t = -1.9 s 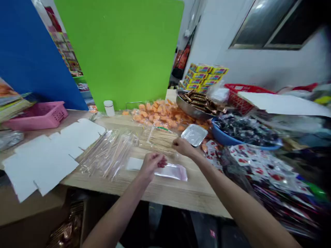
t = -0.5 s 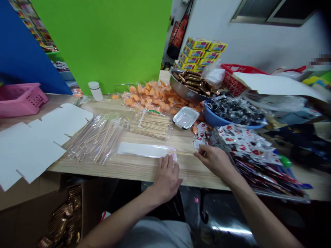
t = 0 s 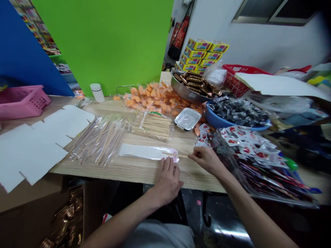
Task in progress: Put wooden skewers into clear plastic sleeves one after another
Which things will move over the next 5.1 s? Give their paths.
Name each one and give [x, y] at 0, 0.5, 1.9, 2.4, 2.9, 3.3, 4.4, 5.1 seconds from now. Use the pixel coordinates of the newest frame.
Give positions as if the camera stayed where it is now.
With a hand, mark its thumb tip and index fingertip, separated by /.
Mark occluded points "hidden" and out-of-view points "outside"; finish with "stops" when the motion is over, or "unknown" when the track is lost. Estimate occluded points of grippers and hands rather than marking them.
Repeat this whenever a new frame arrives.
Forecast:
pair of wooden skewers: [179, 156] [155, 151] [170, 164] [156, 173] hidden hidden [135, 204] [153, 215]
clear plastic sleeve: [149, 152] [143, 152] [164, 168] [158, 173] [151, 184] [149, 193] [139, 203] [159, 213]
left hand: [183, 183]/[178, 168] [169, 170]/[167, 165] [163, 168]/[164, 178] [166, 169]/[163, 179] [168, 175]/[171, 174] [166, 180]/[172, 184] [152, 167]/[153, 166] [159, 175]/[160, 172]
right hand: [188, 155]/[195, 160] [167, 152]/[168, 155] [186, 147]/[179, 145] [174, 159]/[172, 150] [170, 166]/[170, 170] [168, 175]/[166, 175] [186, 173]/[181, 173] [164, 175]/[164, 175]

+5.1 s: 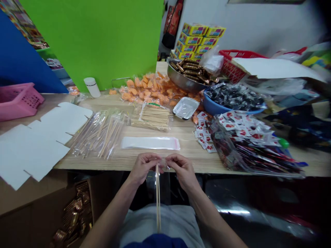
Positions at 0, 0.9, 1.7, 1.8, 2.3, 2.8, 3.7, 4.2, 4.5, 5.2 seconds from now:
pair of wooden skewers: [158, 196] [127, 178] [96, 134] stops
clear plastic sleeve: [163, 194] [131, 174] [99, 135] [99, 135] [99, 135] hidden hidden hidden hidden hidden
pair of wooden skewers: hidden hidden hidden hidden [170, 143] [187, 141] [154, 139] [160, 141] [178, 143] [162, 158]
clear plastic sleeve: [151, 143] [151, 143] [151, 143] [151, 143] [151, 143] [151, 143] [147, 144] [146, 143] [153, 144] [163, 160]
left hand: [161, 162]/[162, 159] [139, 146]/[139, 137] [152, 133]/[153, 137] [155, 129]/[157, 133] [167, 136]/[167, 141] [190, 171]/[182, 153] [144, 144]/[145, 146] [132, 142]/[134, 144] [138, 139]/[138, 138] [171, 154]/[171, 163]
right hand: [167, 161]/[167, 161] [160, 141]/[161, 142] [161, 119]/[159, 122] [164, 121]/[164, 126] [175, 143]/[176, 146] [199, 142]/[202, 146] [166, 141]/[167, 144] [169, 141]/[171, 144] [186, 142]/[190, 146] [175, 143]/[168, 135]

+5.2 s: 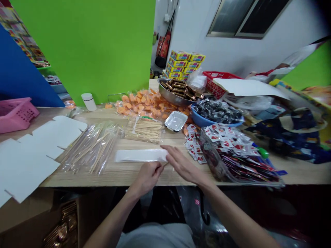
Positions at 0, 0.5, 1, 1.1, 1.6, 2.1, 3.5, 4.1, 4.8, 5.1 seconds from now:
pair of wooden skewers: [154, 172] [148, 183] [141, 196] [141, 197] [138, 200] [135, 203] [143, 199] [141, 198] [147, 201] [148, 202]
clear plastic sleeve: [155, 173] [149, 183] [145, 193] [145, 194] [148, 205] [140, 203] [151, 200] [151, 199] [159, 203] [160, 205]
left hand: [163, 167]/[163, 176] [162, 172]/[162, 180] [162, 173]/[166, 177] [162, 176]/[166, 182] [156, 189]/[157, 199] [152, 168]/[152, 172] [151, 164]/[149, 166] [149, 164]/[147, 166] [154, 167]/[151, 168] [155, 168]/[151, 168]
right hand: [166, 156]/[160, 148] [166, 159]/[165, 154] [162, 170]/[161, 171] [163, 171]/[161, 173] [163, 180]/[159, 182] [176, 169]/[172, 172] [192, 191]/[188, 190] [198, 191]/[196, 192] [175, 186]/[177, 186] [180, 191]/[184, 191]

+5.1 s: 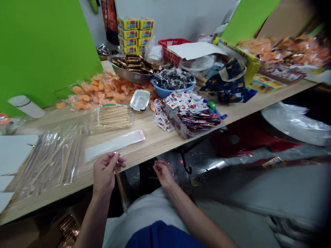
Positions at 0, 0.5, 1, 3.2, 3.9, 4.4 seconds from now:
pair of wooden skewers: [121, 188] [123, 188] [121, 188] [123, 186] [124, 186] [115, 195]
clear plastic sleeve: [129, 186] [131, 186] [130, 186] [130, 185] [128, 185] [120, 193]
right hand: [157, 163]/[160, 162] [159, 159]/[160, 159] [166, 157]/[167, 158] [175, 167]/[173, 167] [150, 163]/[152, 162] [122, 154]/[127, 157]

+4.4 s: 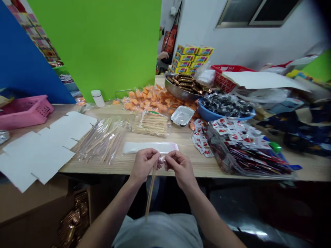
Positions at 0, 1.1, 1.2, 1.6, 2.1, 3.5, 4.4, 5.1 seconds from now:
pair of wooden skewers: [151, 190] [155, 214] [155, 213] [133, 194] [104, 140] hidden hidden hidden
clear plastic sleeve: [156, 190] [161, 212] [160, 210] [140, 191] [107, 139] hidden hidden hidden
pair of wooden skewers: hidden hidden hidden hidden hidden hidden [164, 150] [186, 147]
left hand: [163, 154]/[161, 158] [155, 172]/[157, 174] [158, 174]/[156, 173] [144, 161]/[143, 157] [112, 123]/[112, 118] [157, 148]/[160, 150] [162, 147]/[162, 152] [185, 172]/[179, 157]
right hand: [165, 156]/[167, 161] [166, 173]/[163, 175] [163, 174]/[163, 175] [157, 165]/[160, 165] [153, 127]/[152, 128] [162, 127]/[164, 130] [167, 148]/[172, 151] [191, 146]/[195, 148]

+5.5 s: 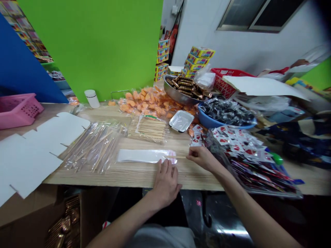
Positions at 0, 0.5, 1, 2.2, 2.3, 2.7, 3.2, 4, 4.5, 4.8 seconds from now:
pair of wooden skewers: [179, 157] [158, 153] [155, 155] [164, 166] hidden hidden hidden [136, 215] hidden hidden
clear plastic sleeve: [147, 156] [146, 156] [145, 157] [158, 169] [159, 170] [160, 175] [162, 182] [143, 209] [170, 219] [168, 205]
left hand: [182, 185]/[177, 168] [183, 186]/[177, 170] [133, 157]/[132, 159] [157, 170]/[159, 176] [160, 170]/[162, 176] unknown
right hand: [187, 156]/[192, 159] [167, 154]/[165, 153] [165, 155]/[166, 157] [175, 151]/[171, 147] [168, 156]/[162, 147] unknown

